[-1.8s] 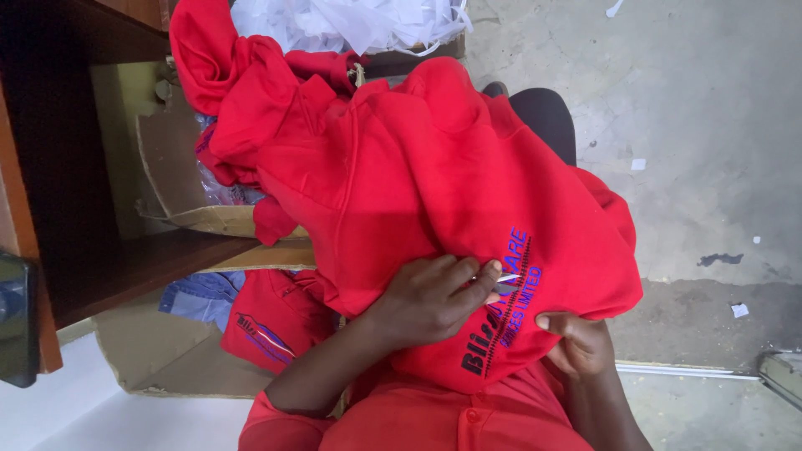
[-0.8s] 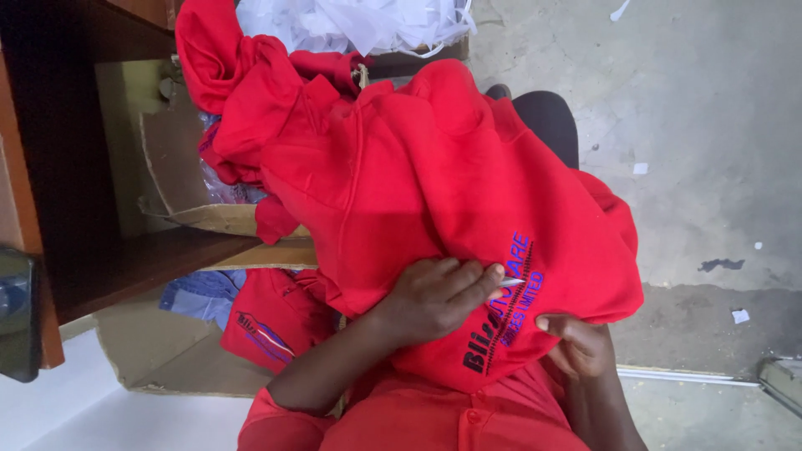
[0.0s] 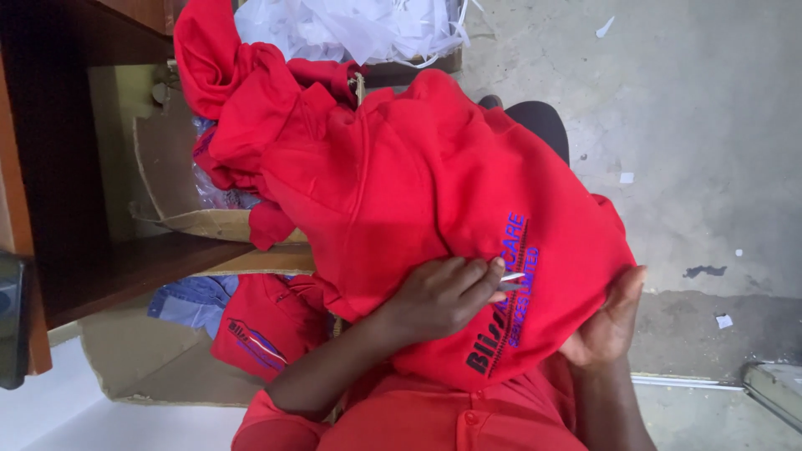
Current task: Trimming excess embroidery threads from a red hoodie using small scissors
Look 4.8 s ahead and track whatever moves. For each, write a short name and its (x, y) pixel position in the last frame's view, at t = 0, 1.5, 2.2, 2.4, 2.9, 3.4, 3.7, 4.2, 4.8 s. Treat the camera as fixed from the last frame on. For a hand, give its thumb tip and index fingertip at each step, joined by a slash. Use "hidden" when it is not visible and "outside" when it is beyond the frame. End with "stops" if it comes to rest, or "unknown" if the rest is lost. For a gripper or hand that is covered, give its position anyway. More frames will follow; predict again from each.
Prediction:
red embroidered hoodie: (429, 218) (434, 241) stops
small thread scissors: (506, 282) (499, 325) (504, 319) (502, 315) (500, 318) (498, 319) (498, 319) (494, 319) (493, 314)
left hand: (503, 292)/(502, 263) (502, 335)/(500, 306) (503, 332)/(502, 304) (487, 318)/(500, 302) (484, 318)/(501, 303) (495, 329)/(497, 301) (492, 326)/(498, 299) (491, 330)/(493, 303) (488, 326)/(495, 295)
right hand: (637, 266)/(559, 226) (538, 349)/(526, 293) (537, 349)/(517, 295) (538, 344)/(523, 321) (535, 347)/(514, 301) (532, 350)/(516, 306) (534, 348)/(520, 295) (530, 350)/(511, 306) (530, 348)/(517, 293)

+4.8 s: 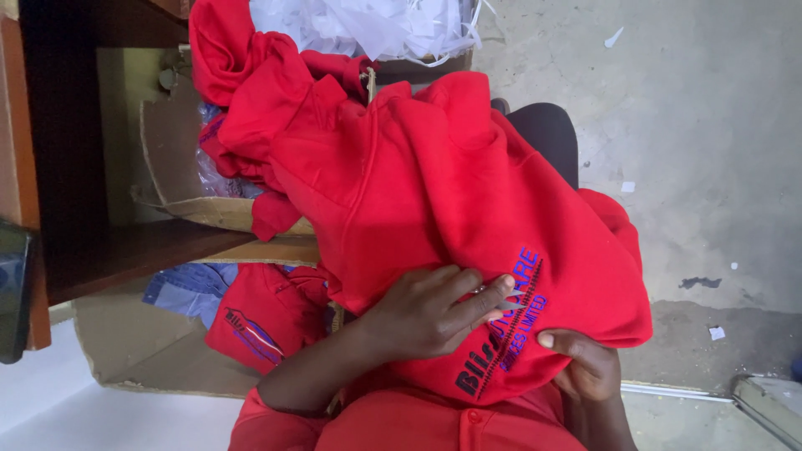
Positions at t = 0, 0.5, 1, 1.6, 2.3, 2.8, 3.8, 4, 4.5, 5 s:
small thread scissors: (506, 299) (509, 298) (506, 300) (505, 295) (510, 296) (508, 292) (519, 286) stops
left hand: (500, 312)/(509, 280) (505, 309)/(510, 281) (494, 300)/(506, 283) (500, 302)/(504, 276) (498, 299)/(508, 280) (496, 294)/(507, 278) (507, 292)/(516, 268) (506, 293)/(516, 268) (509, 297)/(514, 268) (488, 281)/(515, 274)
right hand: (539, 338)/(527, 284) (539, 336)/(521, 289) (537, 336)/(518, 288) (537, 338)/(531, 292) (536, 338)/(519, 284) (536, 336)/(517, 284) (539, 330)/(528, 275) (540, 330)/(529, 274) (539, 331)/(524, 308) (537, 332)/(519, 289)

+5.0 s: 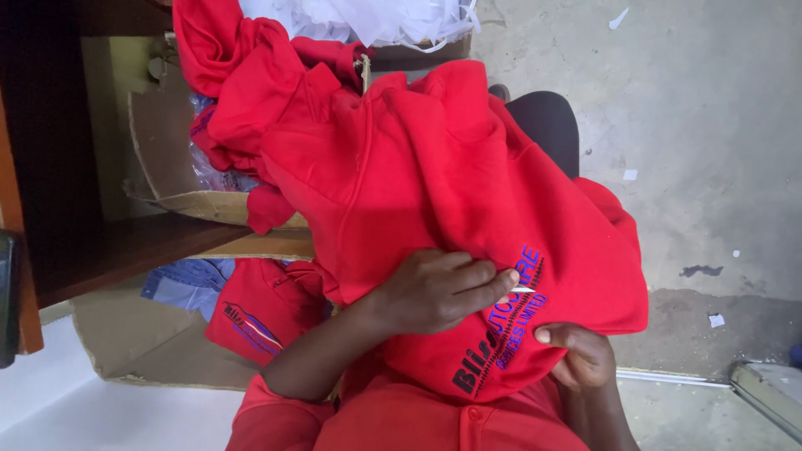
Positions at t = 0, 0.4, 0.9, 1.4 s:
red embroidered hoodie: (440, 214) (440, 214) (437, 211) (425, 227)
small thread scissors: (515, 288) (512, 289) (515, 294) (522, 309)
left hand: (487, 283)/(515, 277) (494, 285)/(511, 272) (501, 298)/(522, 286) (514, 317)/(530, 297)
right hand: (537, 333)/(519, 288) (534, 334)/(519, 275) (628, 292)/(629, 279) (534, 237)/(566, 231)

